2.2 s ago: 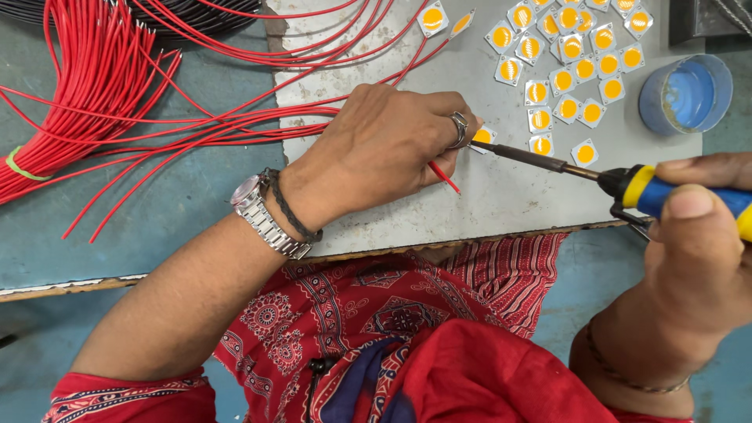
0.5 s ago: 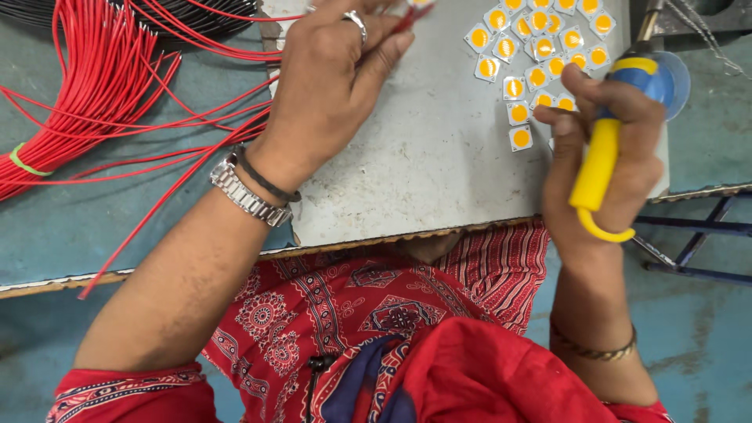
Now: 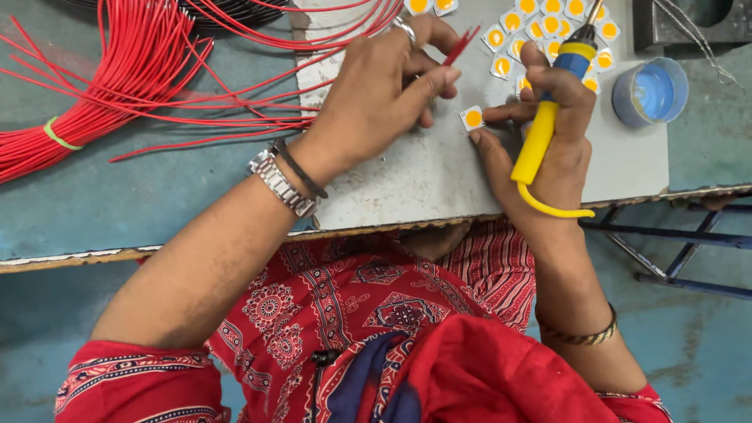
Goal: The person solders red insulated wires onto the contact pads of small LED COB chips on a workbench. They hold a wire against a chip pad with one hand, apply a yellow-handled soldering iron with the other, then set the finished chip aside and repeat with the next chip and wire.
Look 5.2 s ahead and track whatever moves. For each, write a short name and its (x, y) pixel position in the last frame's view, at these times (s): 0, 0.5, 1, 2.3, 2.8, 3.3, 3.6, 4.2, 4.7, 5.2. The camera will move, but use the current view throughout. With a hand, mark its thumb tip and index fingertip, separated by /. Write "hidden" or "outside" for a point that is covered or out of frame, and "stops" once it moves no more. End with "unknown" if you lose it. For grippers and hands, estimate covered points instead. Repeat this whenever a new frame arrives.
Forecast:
yellow-handled soldering iron: (564, 76) (537, 110) (552, 79) (712, 167) (648, 192) (635, 185) (618, 188) (617, 191) (603, 189) (641, 177)
small bunch of red wires: (273, 120) (272, 125) (284, 110) (286, 122) (291, 124) stops
left hand: (451, 73)/(450, 54) (438, 102)/(435, 92) (450, 134)/(446, 120) (446, 146)/(451, 129) (449, 146)/(462, 121) (446, 149)/(459, 123) (448, 150)/(458, 125) (446, 151)/(448, 134) (448, 158)/(443, 141) (447, 153)/(451, 135)
right hand: (478, 130)/(536, 90) (474, 126)/(535, 89) (478, 134)/(527, 82) (719, 208)/(709, 197) (680, 197)/(665, 199) (658, 181)/(647, 186) (639, 181)/(637, 184) (629, 183)/(632, 184) (605, 184)/(613, 184) (632, 172)/(636, 170)

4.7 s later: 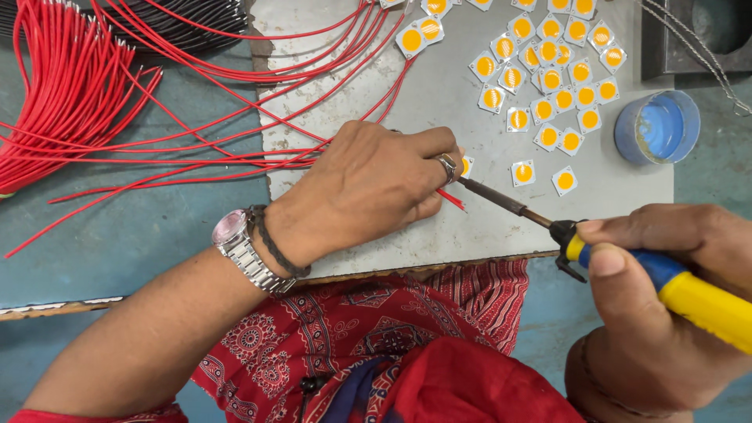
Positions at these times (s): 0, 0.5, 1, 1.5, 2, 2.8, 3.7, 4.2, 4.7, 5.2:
yellow-handled soldering iron: (599, 255) (643, 244) (610, 236) (614, 233) (609, 231) (663, 228) (567, 70) (527, 73) (523, 80) (533, 73)
small bunch of red wires: (264, 162) (261, 162) (259, 161) (262, 161) (261, 159) (261, 159) (242, 149) (237, 145) (229, 129) (238, 107)
square yellow LED chip: (464, 166) (460, 166) (463, 163) (460, 163) (461, 163) (460, 165) (445, 3) stops
square yellow LED chip: (492, 99) (492, 99) (492, 99) (492, 99) (492, 99) (492, 99) (487, 102) (453, 116) (461, 124) (457, 118)
left hand: (431, 198)/(425, 179) (430, 192)/(435, 172) (430, 197)/(431, 176) (430, 194)/(439, 167) (430, 193)/(436, 168) (431, 193)/(439, 166) (435, 106)/(447, 79) (420, 106)/(412, 100) (429, 102)/(412, 100) (424, 139)/(415, 121)
right hand: (601, 252)/(611, 249) (633, 239)/(637, 233) (615, 227)/(618, 221) (633, 224)/(634, 225) (617, 224)/(625, 225) (710, 231)/(684, 222) (514, 130)/(553, 78) (446, 139)/(499, 86) (472, 138)/(493, 87) (462, 131)/(507, 79)

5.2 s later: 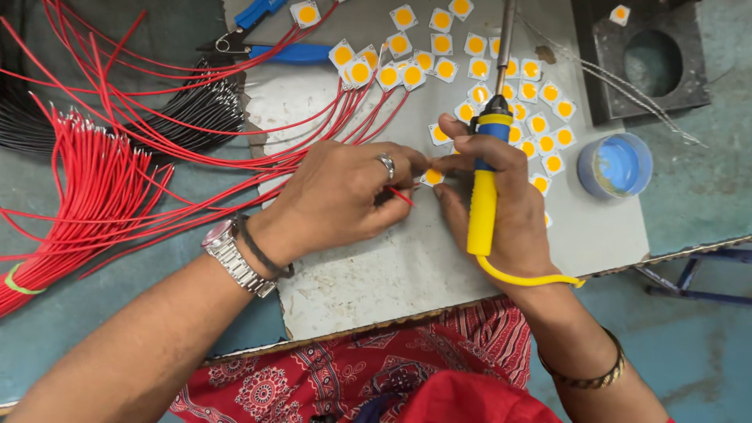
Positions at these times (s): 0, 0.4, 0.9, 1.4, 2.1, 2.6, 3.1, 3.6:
yellow-handled soldering iron: (492, 136) (501, 135) (672, 207) (593, 213) (568, 211) (565, 213) stops
left hand: (406, 198)/(397, 184) (408, 201)/(418, 175) (408, 203)/(423, 173) (407, 202)/(409, 183) (408, 203)/(411, 180) (408, 208)/(411, 182) (403, 210)/(402, 188) (406, 211)/(411, 184)
right hand: (440, 186)/(470, 145) (447, 184)/(480, 145) (645, 219)/(668, 204) (612, 214)/(616, 210) (564, 212)/(587, 219) (564, 209)/(582, 210) (553, 197)/(571, 195) (526, 195)/(542, 191)

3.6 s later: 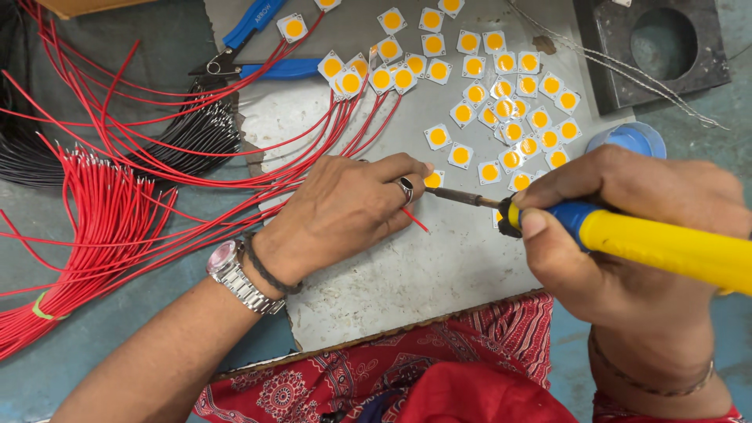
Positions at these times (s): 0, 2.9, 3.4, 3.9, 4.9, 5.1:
yellow-handled soldering iron: (558, 220) hidden hidden hidden (598, 217) (592, 221)
small bunch of red wires: (241, 216) hidden hidden (268, 183) (238, 214) (238, 215)

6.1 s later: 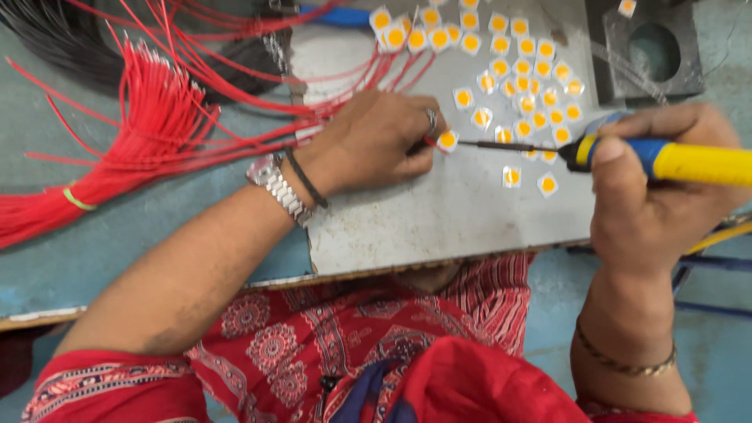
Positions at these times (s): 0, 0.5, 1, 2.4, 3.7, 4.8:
yellow-handled soldering iron: (637, 157) (648, 142) (644, 153) (592, 153) (595, 157) (558, 153)
left hand: (428, 151)/(432, 138) (424, 144)/(430, 133) (415, 145)/(430, 133) (422, 163)/(433, 147) (422, 170)/(433, 149) (420, 168)/(426, 153)
right hand: (607, 142)/(619, 148) (613, 129)/(619, 133) (607, 159)/(627, 143) (563, 138)/(577, 136) (566, 143)/(579, 140) (518, 141)/(529, 135)

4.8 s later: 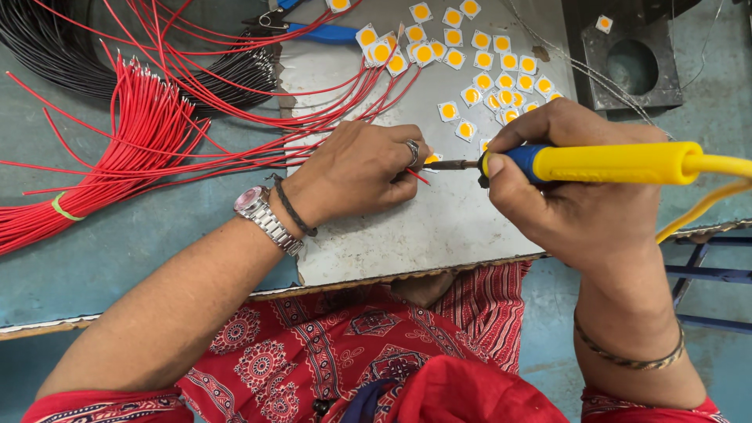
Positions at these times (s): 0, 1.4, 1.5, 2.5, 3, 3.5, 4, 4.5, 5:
yellow-handled soldering iron: (535, 163) (550, 165) (544, 167) (558, 180) (575, 168) (518, 91) (484, 80) (486, 86) (511, 84)
small bunch of red wires: (256, 157) (255, 159) (256, 158) (256, 158) (254, 158) (209, 162) (246, 158) (254, 150) (261, 146)
square yellow LED chip: (431, 160) (432, 160) (433, 160) (433, 162) (432, 163) (367, 41) (373, 45) stops
square yellow LED chip: (448, 110) (448, 110) (448, 110) (448, 110) (448, 110) (448, 110) (441, 127) stops
left hand: (408, 179)/(414, 165) (408, 178)/(412, 164) (407, 177)/(413, 163) (409, 176)/(410, 164) (408, 175)/(411, 161) (328, 21)/(340, 22) (404, 125)/(400, 115) (414, 132)/(416, 115) (417, 142)/(418, 133)
right hand: (496, 152)/(507, 146) (510, 151)/(529, 147) (504, 152)/(524, 148) (516, 159)/(535, 160) (538, 150)/(558, 154) (492, 119)/(501, 88) (437, 138)/(461, 82) (448, 142)/(466, 89) (464, 133)/(490, 78)

